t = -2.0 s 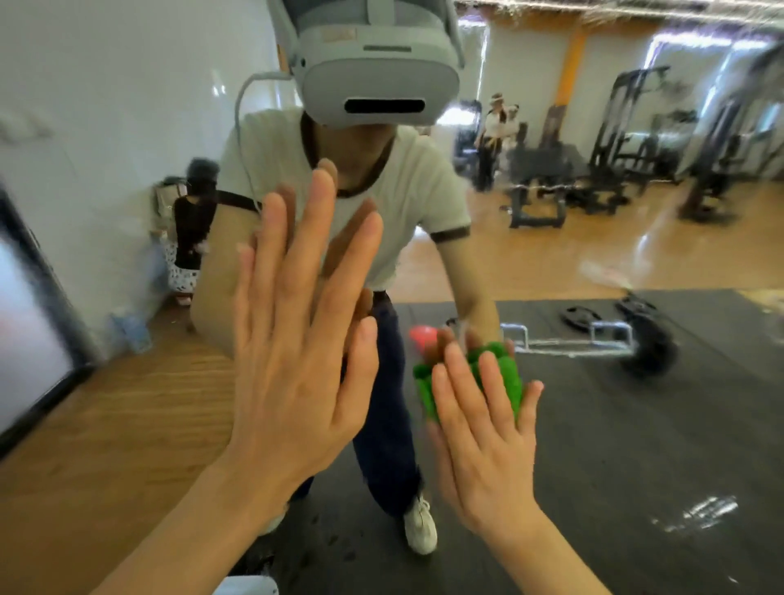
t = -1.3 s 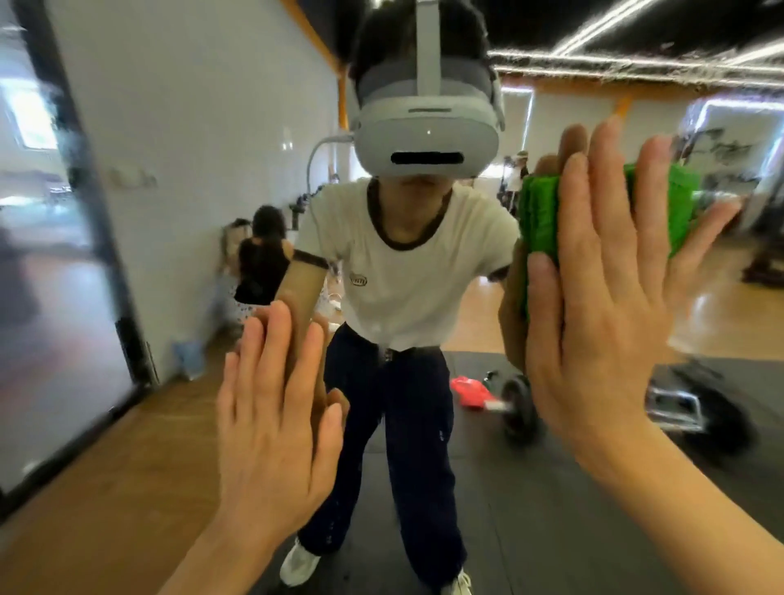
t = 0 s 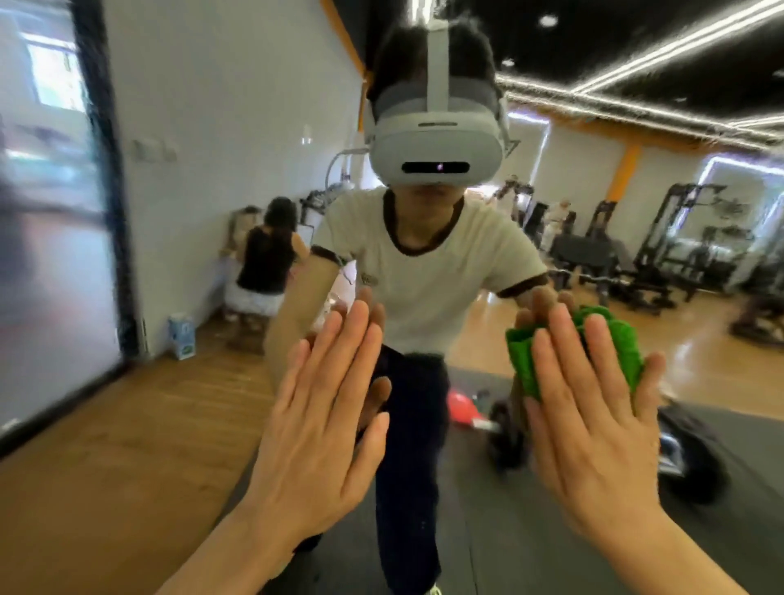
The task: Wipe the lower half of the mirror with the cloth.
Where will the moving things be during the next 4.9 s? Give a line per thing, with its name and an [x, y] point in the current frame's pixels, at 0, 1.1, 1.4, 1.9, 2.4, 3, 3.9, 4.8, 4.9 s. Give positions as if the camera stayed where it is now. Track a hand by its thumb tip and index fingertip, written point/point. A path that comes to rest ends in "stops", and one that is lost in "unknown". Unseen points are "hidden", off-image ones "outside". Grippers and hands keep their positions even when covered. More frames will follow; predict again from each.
green cloth: [576, 355] [522, 269] [432, 462] [458, 472] [395, 451] [347, 313] [205, 340] [219, 468] [216, 485]
left hand: [383, 394]/[368, 313] [292, 345]/[260, 269] [290, 344]/[257, 267] [291, 343]/[258, 266] [177, 347]/[154, 265] [177, 348]/[135, 265] [104, 332]/[49, 252] [129, 406]/[107, 337] [141, 418]/[121, 352]
right hand: [538, 375]/[558, 309] [479, 290]/[510, 219] [421, 491]/[389, 449] [453, 498]/[417, 457] [376, 470]/[351, 424] [321, 331]/[323, 258] [206, 357]/[154, 294] [207, 493]/[174, 445] [198, 513]/[170, 462]

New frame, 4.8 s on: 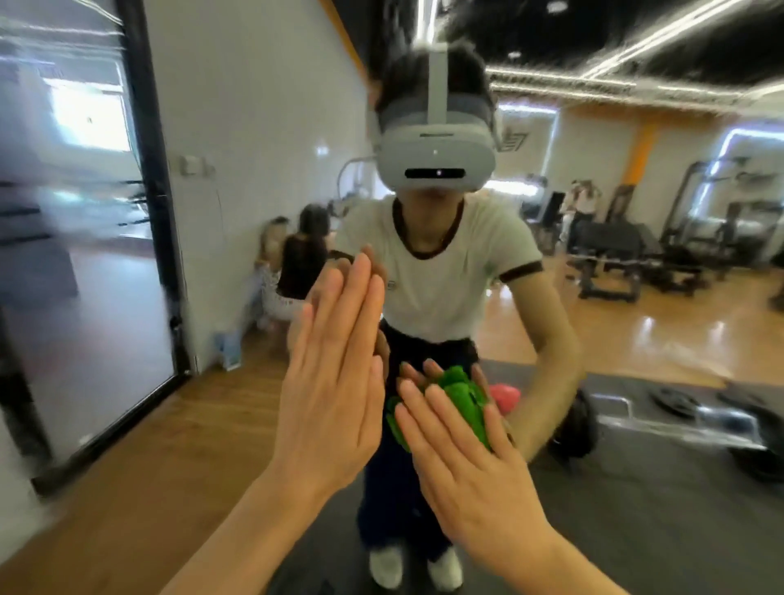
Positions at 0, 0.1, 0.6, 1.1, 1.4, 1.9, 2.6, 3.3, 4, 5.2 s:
green cloth: [443, 413] [446, 429] [444, 399] [629, 285] [599, 307] [645, 358] [527, 334] [424, 404] [536, 412] outside
left hand: [375, 345]/[363, 270] [382, 358]/[375, 285] [380, 341]/[360, 276] [389, 346]/[397, 282] [392, 350]/[386, 278] [396, 347]/[385, 276] [386, 357]/[390, 291] [370, 397]/[368, 345] [416, 386]/[423, 328] [470, 411]/[471, 346]
right hand: [425, 442]/[404, 389] [428, 460]/[399, 408] [429, 426]/[407, 367] [572, 291]/[640, 212] [558, 332]/[592, 257] [598, 373]/[649, 309] [482, 360]/[522, 277] [377, 442]/[378, 392] [512, 432]/[524, 391] outside

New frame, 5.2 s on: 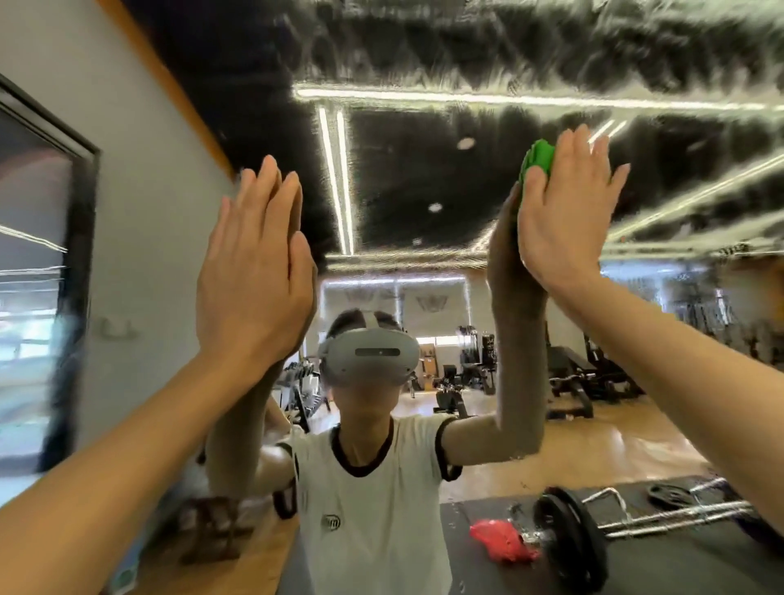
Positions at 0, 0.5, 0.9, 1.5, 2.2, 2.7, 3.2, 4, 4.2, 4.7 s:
green cloth: [554, 168] [542, 165] [464, 248] [541, 220] [602, 136] [658, 148] [700, 165] [780, 306] [755, 193] outside
left hand: [294, 230]/[283, 172] [297, 232]/[283, 172] [323, 236]/[305, 175] [481, 256]/[476, 192] [496, 251]/[474, 192] [496, 252]/[477, 193] [684, 268]/[667, 203] [693, 276]/[660, 216] [692, 280]/[662, 217] [686, 279]/[664, 216]
right hand: [543, 165]/[574, 127] [526, 162]/[548, 118] [460, 274]/[436, 217] [532, 237]/[515, 181] [599, 135]/[598, 91] [660, 149]/[657, 104] [696, 172]/[691, 125] [768, 321]/[758, 262] [748, 206]/[740, 158] outside/[775, 202]

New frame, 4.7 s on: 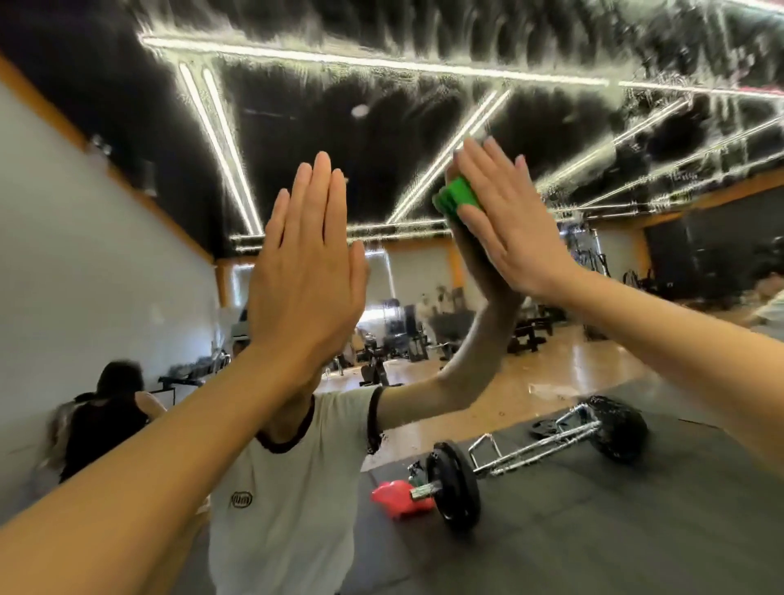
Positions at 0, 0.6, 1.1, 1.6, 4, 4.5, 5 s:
green cloth: [470, 193] [485, 163] [474, 189] [496, 193] [309, 346] [230, 372] [198, 376]
left hand: [353, 237]/[328, 168] [355, 236]/[327, 169] [326, 229]/[319, 153] [113, 305]/[82, 227] [115, 308]/[92, 234] [113, 307]/[78, 223] [110, 308]/[75, 223]
right hand: [458, 203]/[461, 154] [469, 161]/[497, 122] [458, 181]/[496, 144] [489, 189]/[523, 157] [310, 373]/[300, 312] [221, 410]/[214, 346] [182, 421]/[173, 349]

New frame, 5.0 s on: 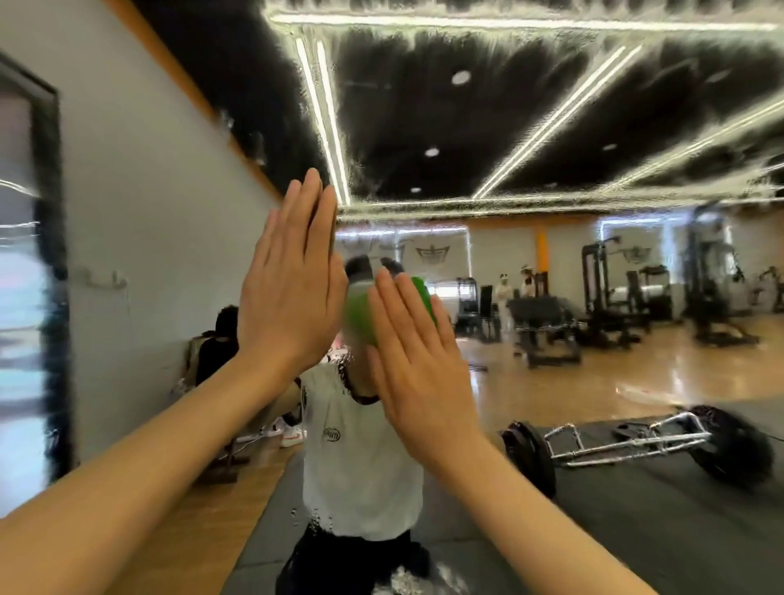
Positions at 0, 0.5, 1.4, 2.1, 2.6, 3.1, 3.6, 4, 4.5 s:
green cloth: [390, 309] [335, 309] [415, 238] [245, 197] [195, 192] [139, 177] [195, 216] [362, 286] [269, 311]
left hand: [335, 247]/[317, 179] [178, 284]/[158, 224] [174, 286]/[146, 220] [177, 289]/[153, 221] [26, 299]/outside [35, 302]/[1, 239] [39, 305]/[0, 239] [43, 306]/[0, 240] outside
right hand: [374, 343]/[375, 284] [329, 346]/[320, 284] [395, 260]/[413, 202] [242, 233]/[226, 173] [179, 230]/[181, 165] [138, 206]/[129, 138] [189, 248]/[188, 177] [346, 297]/[380, 241] [249, 332]/[272, 271]

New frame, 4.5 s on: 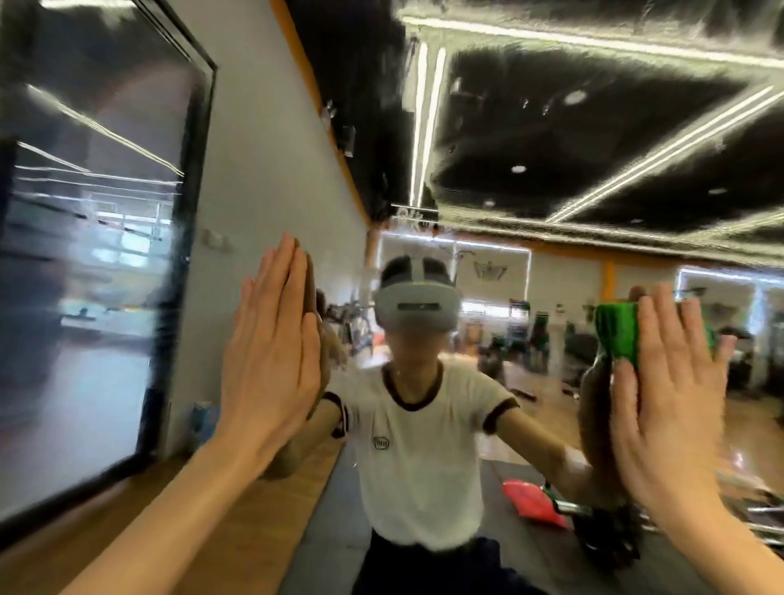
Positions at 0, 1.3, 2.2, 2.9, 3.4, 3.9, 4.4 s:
green cloth: [657, 334] [370, 166] [429, 266] [491, 321] [547, 287] [561, 265] [596, 274]
left hand: [308, 305]/[289, 242] [309, 308]/[294, 243] [334, 342]/[323, 278] [337, 345]/[327, 282] [417, 364]/[414, 294] [450, 388]/[451, 322] [449, 389]/[452, 324]
right hand: [628, 350]/[654, 292] [355, 203]/[353, 138] [405, 295]/[408, 235] [461, 350]/[484, 288] [521, 310]/[545, 251] [534, 283]/[566, 228] [569, 285]/[606, 234]

